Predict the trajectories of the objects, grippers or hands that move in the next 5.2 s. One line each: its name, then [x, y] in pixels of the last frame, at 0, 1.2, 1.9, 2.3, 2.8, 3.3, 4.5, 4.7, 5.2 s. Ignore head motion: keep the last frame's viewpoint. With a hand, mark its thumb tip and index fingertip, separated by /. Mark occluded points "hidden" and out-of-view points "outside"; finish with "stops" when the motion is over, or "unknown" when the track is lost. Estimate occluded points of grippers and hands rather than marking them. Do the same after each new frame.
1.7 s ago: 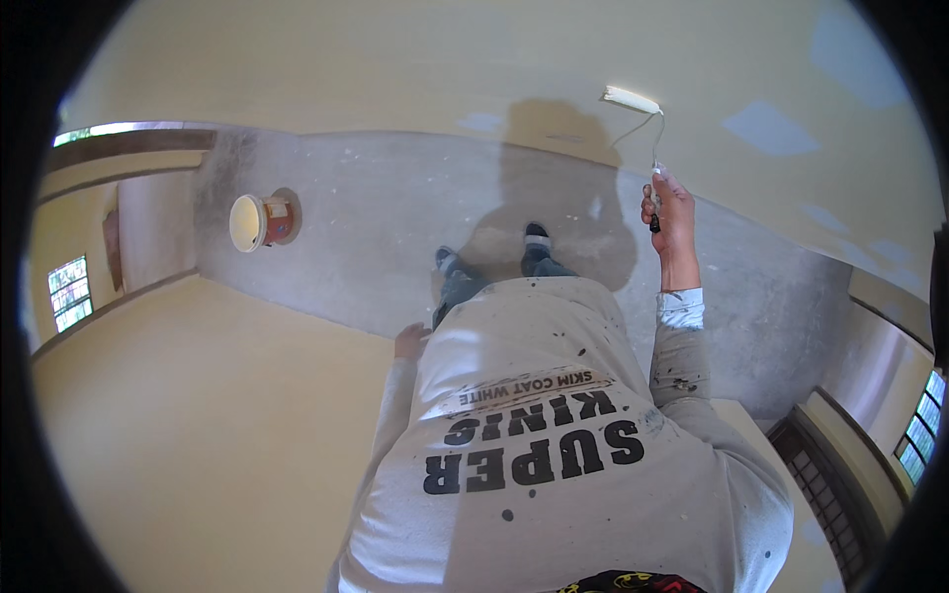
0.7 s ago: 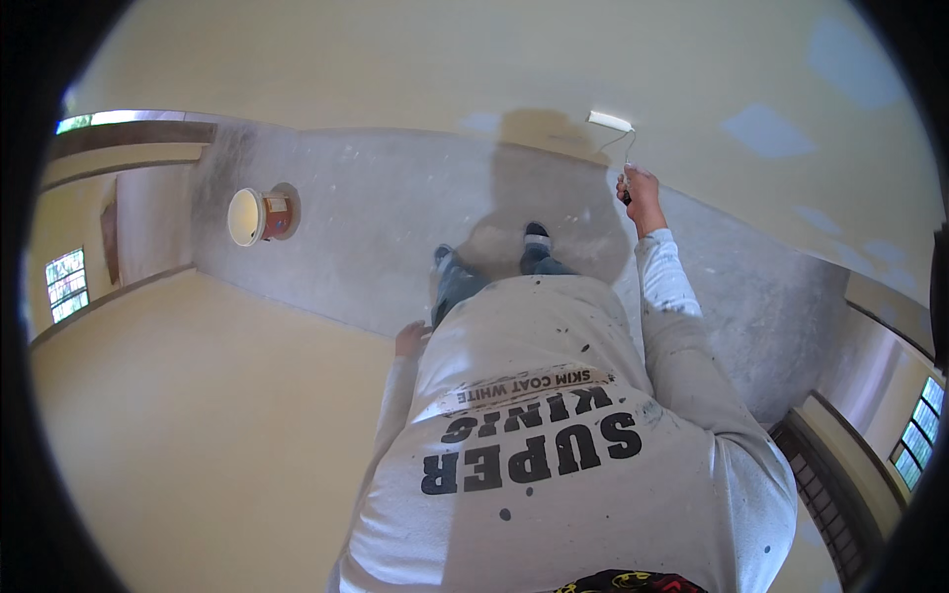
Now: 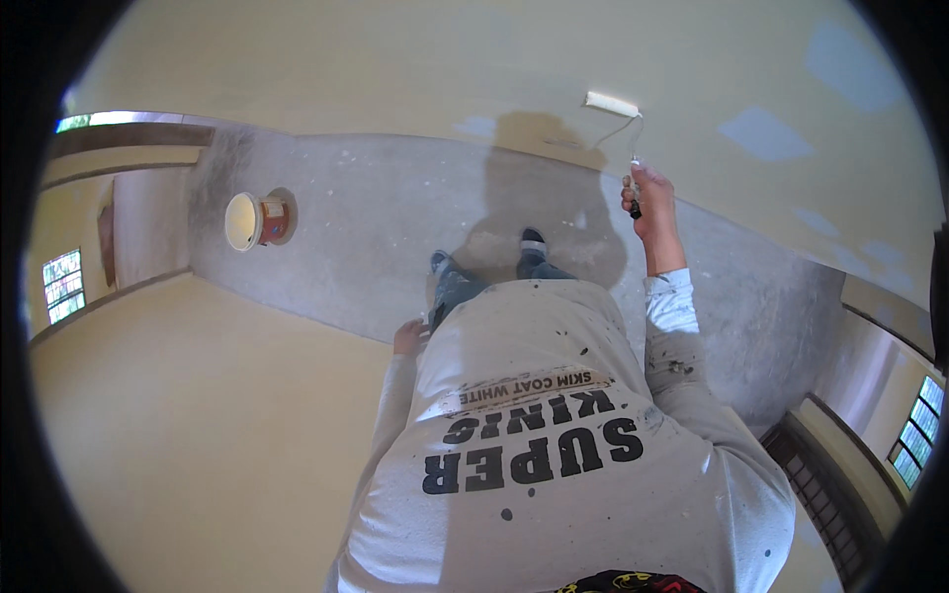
small white paint roller: [638, 132] [619, 136] [637, 124] [621, 128] [636, 123] [629, 124] [636, 119] stops
left hand: [421, 324]/[421, 316] [428, 335]/[427, 325] [431, 348]/[430, 340] [432, 359]/[430, 349] [431, 365]/[431, 354] [435, 372]/[434, 362] [433, 368]/[432, 355] [434, 370]/[435, 361] [440, 388]/[443, 385]
right hand: [635, 166]/[630, 165] [617, 159]/[614, 161] [633, 163]/[626, 160] [618, 148]/[615, 148] [634, 164]/[625, 160] [624, 148]/[619, 148] [628, 153]/[620, 154] [626, 150]/[620, 151] [629, 136]/[624, 140]

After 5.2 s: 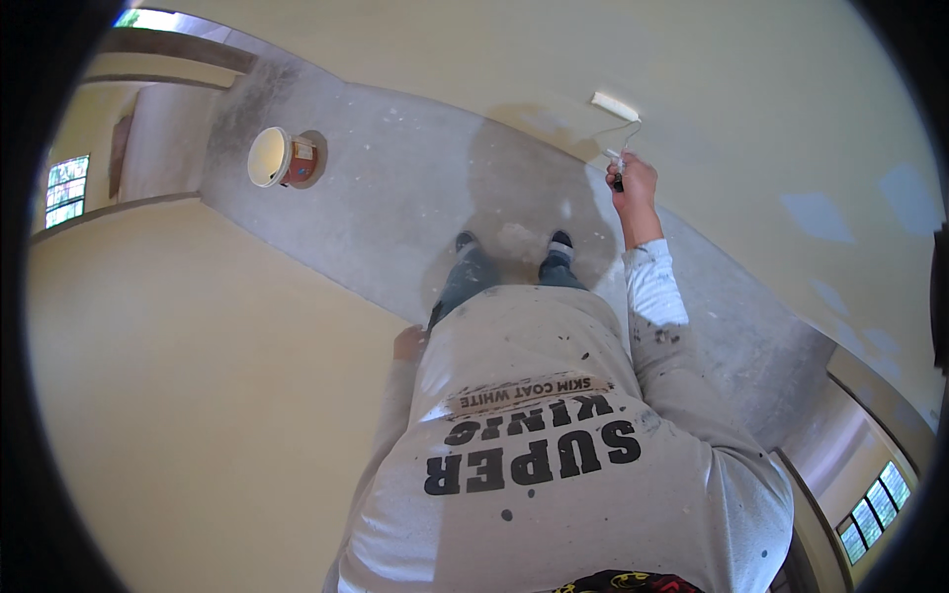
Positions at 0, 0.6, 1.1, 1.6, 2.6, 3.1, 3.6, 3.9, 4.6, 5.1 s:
small white paint roller: [635, 133] [628, 140] [636, 137] [617, 151] [543, 129] [538, 132] [534, 132] [533, 131] [539, 137] [546, 141]
left hand: [426, 334]/[429, 333] [421, 313]/[422, 311] [422, 309]/[425, 306] [430, 309]/[431, 307] [507, 299]/[484, 302] [499, 308]/[478, 311] [497, 306]/[475, 308] [495, 306]/[474, 308] stops
right hand: [624, 151]/[620, 153] [618, 159]/[615, 157] [625, 157]/[620, 156] [601, 180]/[597, 177] [536, 147]/[535, 150] [529, 150]/[530, 152] [529, 148]/[527, 151] [528, 146]/[525, 149] [535, 151]/[534, 153] [539, 154]/[537, 156]

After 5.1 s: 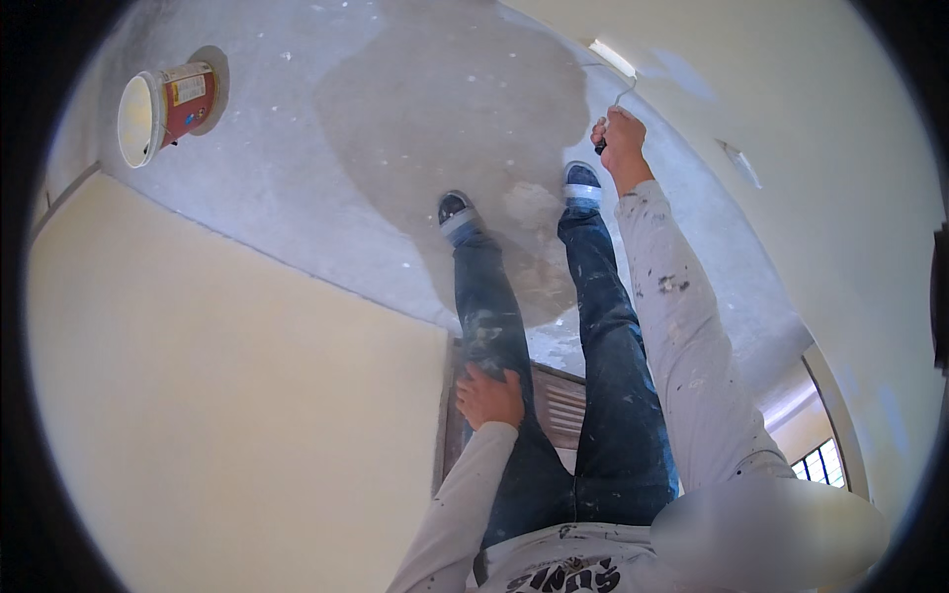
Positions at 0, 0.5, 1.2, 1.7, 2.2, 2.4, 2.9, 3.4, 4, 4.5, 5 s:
small white paint roller: [627, 89] [662, 107] [702, 133] [693, 122] [699, 122] [679, 112] [690, 127] [701, 138] [662, 120] [673, 121] [643, 101]
right hand: [609, 107]/[605, 111] [638, 139]/[631, 138] [681, 180]/[675, 166] [668, 161]/[660, 154] [671, 165]/[664, 158] [654, 140]/[647, 137] [669, 157]/[663, 152] [685, 173]/[679, 167] [648, 139]/[643, 140] [656, 151]/[651, 152] [630, 124]/[626, 126]

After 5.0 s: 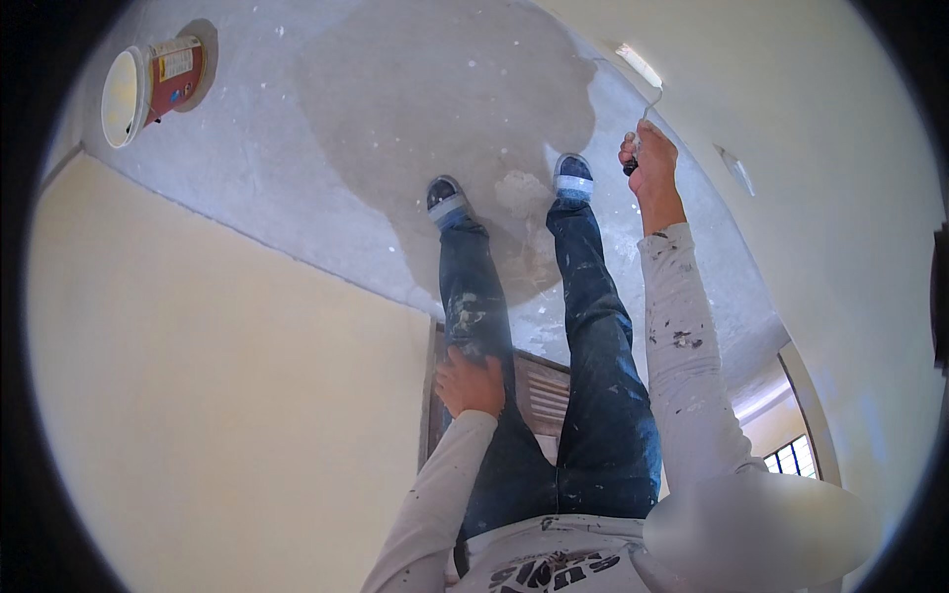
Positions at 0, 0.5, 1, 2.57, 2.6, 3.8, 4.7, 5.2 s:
small white paint roller: [654, 101] [629, 81] [656, 86] [613, 74] [614, 74] [700, 128] [646, 82] [640, 77]
right hand: [638, 122]/[634, 123] [615, 99]/[613, 99] [640, 120]/[633, 120] [603, 91]/[598, 93] [602, 92]/[598, 95] [672, 166]/[662, 155] [614, 99]/[611, 99] [609, 97]/[604, 101]

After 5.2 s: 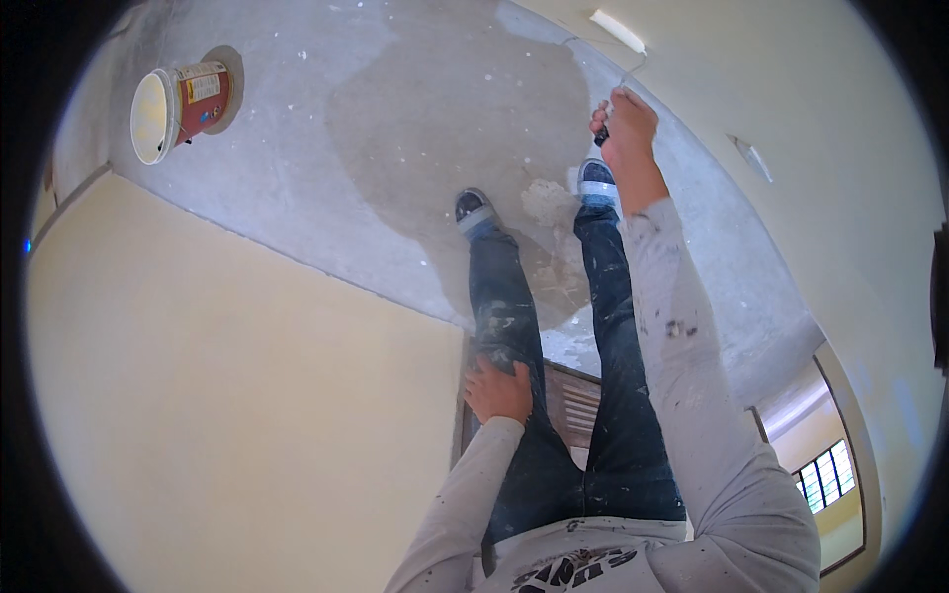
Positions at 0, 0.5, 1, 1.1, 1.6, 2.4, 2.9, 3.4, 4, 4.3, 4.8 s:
small white paint roller: [638, 67] [651, 104] [705, 123] [704, 123] [736, 141] [700, 109] [735, 140] [682, 119] [697, 123] [747, 152] [732, 133]
left hand: [515, 365]/[482, 362] [511, 364]/[479, 360] [507, 359]/[473, 354] [507, 357]/[472, 351] [509, 357]/[474, 349] [512, 359]/[475, 349] [509, 358]/[475, 352] [513, 361]/[480, 356] [512, 360]/[479, 356] [512, 355]/[475, 348] [509, 353]/[471, 345]
right hand: [612, 90]/[608, 94] [634, 123]/[628, 124] [686, 156]/[681, 150] [687, 155]/[682, 148] [721, 184]/[713, 173] [686, 141]/[677, 134] [716, 182]/[708, 173] [671, 135]/[667, 135] [687, 153]/[681, 150] [733, 199]/[726, 189] [719, 174]/[710, 165]

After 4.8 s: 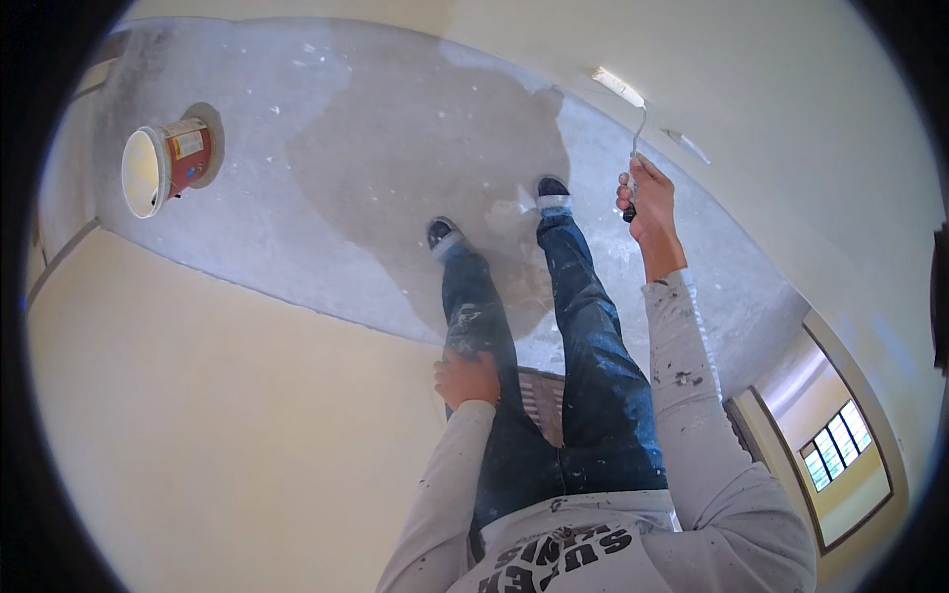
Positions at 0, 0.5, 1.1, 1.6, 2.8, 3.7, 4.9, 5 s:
small white paint roller: [642, 123] [616, 138] [708, 318] [748, 271] [79, 269] [59, 343] [151, 201] [165, 136]
left hand: [482, 356]/[448, 355] [477, 352]/[444, 351] [383, 348]/[370, 336] [430, 387]/[427, 380] [354, 369]/[350, 365] [264, 445]/[284, 432] [232, 430]/[233, 437] [232, 422]/[230, 425]
right hand: [635, 163]/[629, 157] [610, 174]/[603, 179] [682, 366]/[680, 357] [721, 383]/[712, 340] [153, 337]/[159, 310] [81, 384]/[84, 364] [157, 201]/[155, 202] [176, 165]/[176, 166]

